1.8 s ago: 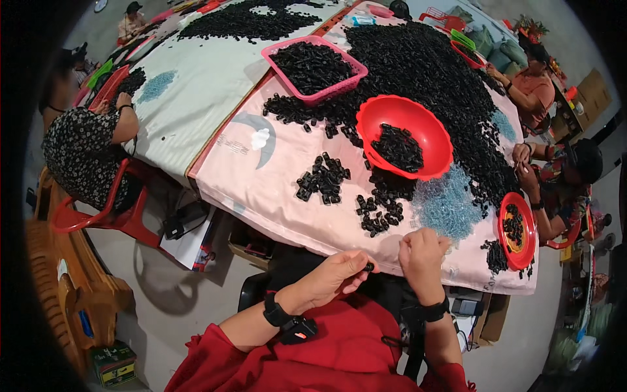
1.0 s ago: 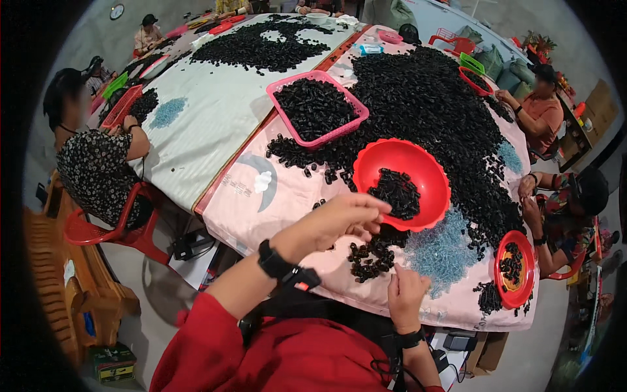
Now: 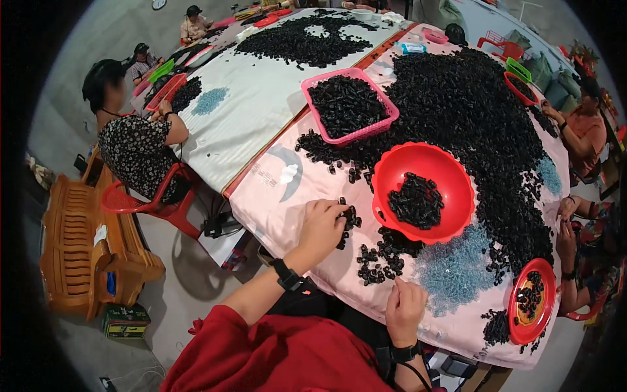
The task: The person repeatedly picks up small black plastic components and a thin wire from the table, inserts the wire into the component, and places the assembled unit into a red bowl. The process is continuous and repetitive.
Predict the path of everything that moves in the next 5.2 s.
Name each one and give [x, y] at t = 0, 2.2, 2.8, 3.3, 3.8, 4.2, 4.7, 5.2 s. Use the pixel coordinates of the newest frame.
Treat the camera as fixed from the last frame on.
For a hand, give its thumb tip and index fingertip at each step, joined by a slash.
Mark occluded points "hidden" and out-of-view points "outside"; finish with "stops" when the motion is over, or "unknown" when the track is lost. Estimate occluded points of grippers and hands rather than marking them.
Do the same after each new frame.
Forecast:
black plastic tube component: hidden [376, 282] [375, 287] [374, 287] [378, 295] [379, 296] [378, 301] [377, 310]
thin wire spring: hidden hidden hidden [395, 292] [384, 293] [381, 294] hidden hidden
left hand: [341, 218]/[344, 207] [373, 289]/[377, 281] [375, 292]/[383, 288] [372, 293]/[384, 283] [374, 298]/[385, 292] [375, 299]/[384, 293] [375, 305]/[384, 301] [373, 316]/[382, 311]
right hand: [395, 290]/[398, 279] [399, 274]/[401, 265] [409, 279]/[410, 271] [399, 296]/[401, 289] [389, 298]/[388, 292] [384, 300]/[383, 293] [404, 287]/[405, 279] [397, 282]/[399, 279]

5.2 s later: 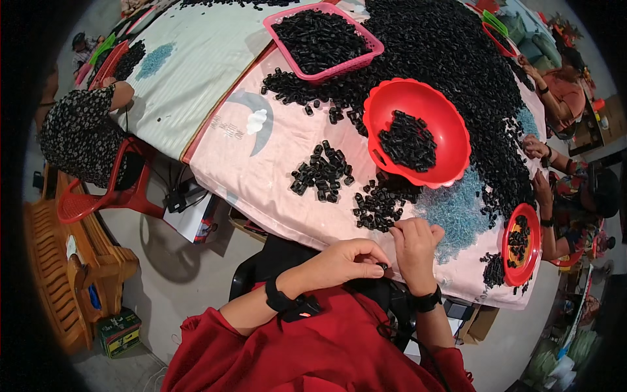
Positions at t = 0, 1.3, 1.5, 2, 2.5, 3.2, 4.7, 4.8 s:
black plastic tube component: [382, 266] [384, 250] [385, 250] [385, 252] [387, 255] [384, 261] [371, 254] [370, 259]
left hand: [380, 274]/[387, 266] [383, 255]/[386, 248] [384, 256]/[387, 249] [382, 259]/[386, 250] [381, 260]/[385, 256] [383, 255]/[383, 259] [370, 252]/[377, 255] [369, 253]/[376, 259]
right hand: [393, 231]/[397, 228] [394, 251]/[396, 242] [392, 252]/[394, 243] [392, 257]/[393, 245] [384, 270]/[393, 247] [372, 270]/[389, 252] [419, 237]/[417, 230] [418, 238]/[416, 234]

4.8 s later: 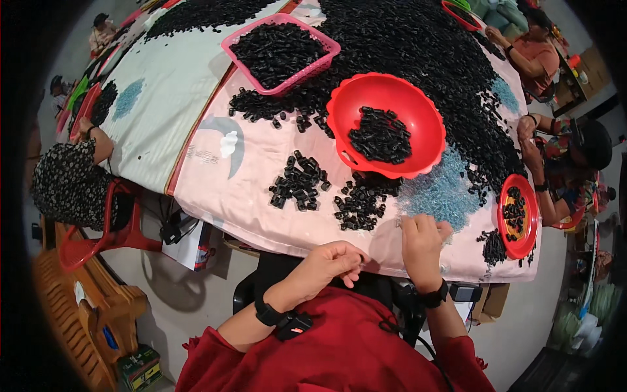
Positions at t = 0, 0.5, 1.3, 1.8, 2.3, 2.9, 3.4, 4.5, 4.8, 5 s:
black plastic tube component: [361, 259] [353, 251] [341, 237] [350, 250] [349, 250] [350, 252] [346, 249] [341, 255] [341, 254] [338, 250]
black plastic tube component: hidden [319, 202] [368, 238] [376, 253] [376, 254] [377, 254] [371, 255] [368, 260] [369, 257] [366, 251]
thin wire spring: hidden hidden [398, 235] [381, 252] [378, 254] [381, 253] hidden hidden hidden hidden
left hand: [358, 254]/[367, 258] [334, 200]/[326, 198] [363, 237]/[368, 237] [372, 255]/[380, 250] [370, 255]/[378, 252] [371, 257]/[379, 253] [368, 252]/[376, 250] [363, 260]/[370, 259] [362, 259]/[371, 256] [360, 252]/[370, 251]
right hand: [407, 230]/[404, 226] [410, 229]/[410, 220] [402, 240]/[402, 234] [387, 254]/[385, 248] [381, 259]/[374, 248] [383, 256]/[380, 249] [380, 262]/[373, 249] [378, 225]/[379, 221] [380, 223]/[380, 221] [385, 234]/[385, 229]

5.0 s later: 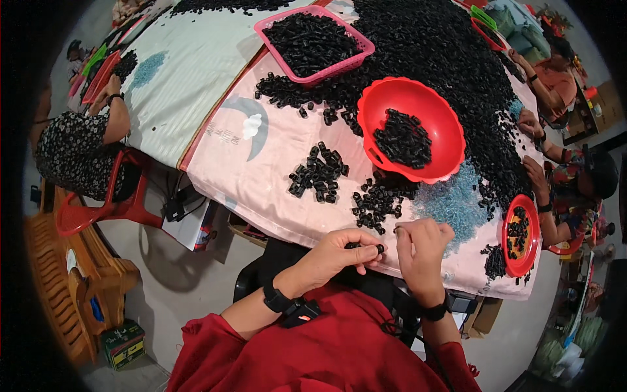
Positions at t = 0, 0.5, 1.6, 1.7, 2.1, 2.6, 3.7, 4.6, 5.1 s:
black plastic tube component: [379, 249] [381, 246] [383, 253] [384, 253] [382, 259] [382, 255] [367, 242] hidden hidden
small black plastic cap: [396, 230] [387, 242] [385, 251] [386, 250] [384, 257] hidden hidden hidden hidden
left hand: [374, 249]/[383, 250] [376, 246]/[382, 248] [380, 250]/[384, 256] [381, 251]/[384, 257] [379, 251]/[379, 268] [378, 251]/[380, 262] [359, 229]/[374, 242] [384, 129]/[382, 131] [340, 171]/[341, 168]
right hand: [399, 234]/[400, 230] [389, 246]/[392, 238] [377, 266]/[388, 249] [378, 266]/[389, 250] [377, 268]/[388, 257] [389, 259]/[395, 241] [415, 231]/[419, 230] stops

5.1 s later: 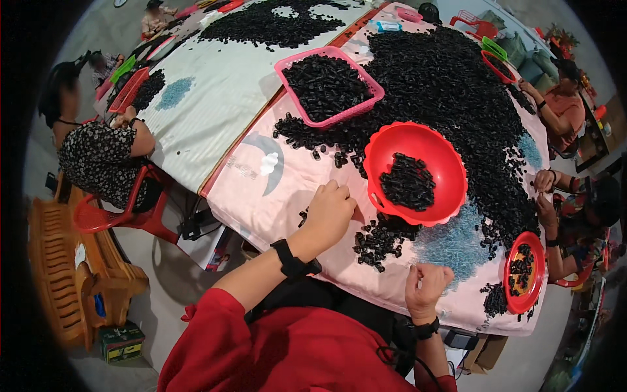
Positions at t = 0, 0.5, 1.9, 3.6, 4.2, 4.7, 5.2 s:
black plastic tube component: hidden [359, 219] [378, 287] [381, 282] [369, 265] [374, 275] [381, 282]
small black plastic cap: hidden hidden hidden hidden [380, 265] [396, 272] [387, 279]
thin wire spring: hidden hidden [399, 279] [383, 282] hidden hidden hidden
left hand: [348, 210]/[348, 207] [359, 224]/[354, 221] [375, 283]/[382, 286] [377, 284]/[382, 279] [362, 269]/[368, 263] [368, 278]/[378, 274] [376, 285]/[384, 281]
right hand: [415, 270]/[417, 268] [418, 269]/[419, 268] [402, 283]/[404, 280] [388, 292]/[383, 279] [384, 273]/[389, 266] [396, 275]/[397, 270] [389, 282]/[390, 274]

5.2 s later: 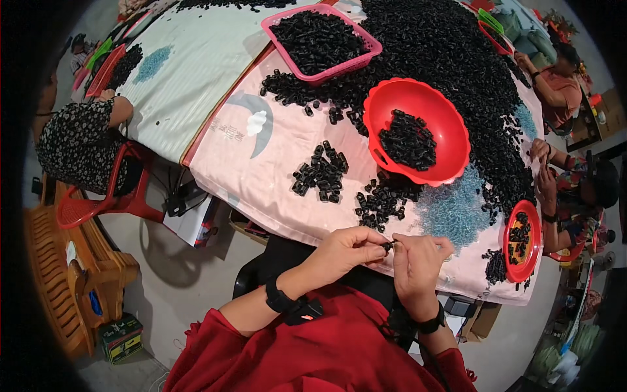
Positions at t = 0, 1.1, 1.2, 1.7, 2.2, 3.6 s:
black plastic tube component: [385, 247] [386, 257] [386, 256] [382, 270] [381, 248] [362, 228]
left hand: [380, 250]/[388, 246] [385, 252]/[389, 255] [385, 252]/[388, 257] [382, 258]/[378, 270] [377, 246]/[383, 247] [351, 213]/[370, 231]
right hand: [395, 246]/[396, 238] [383, 266]/[391, 245] [381, 266]/[390, 247] [378, 271]/[388, 266] [410, 235]/[416, 225] [407, 230]/[412, 233]

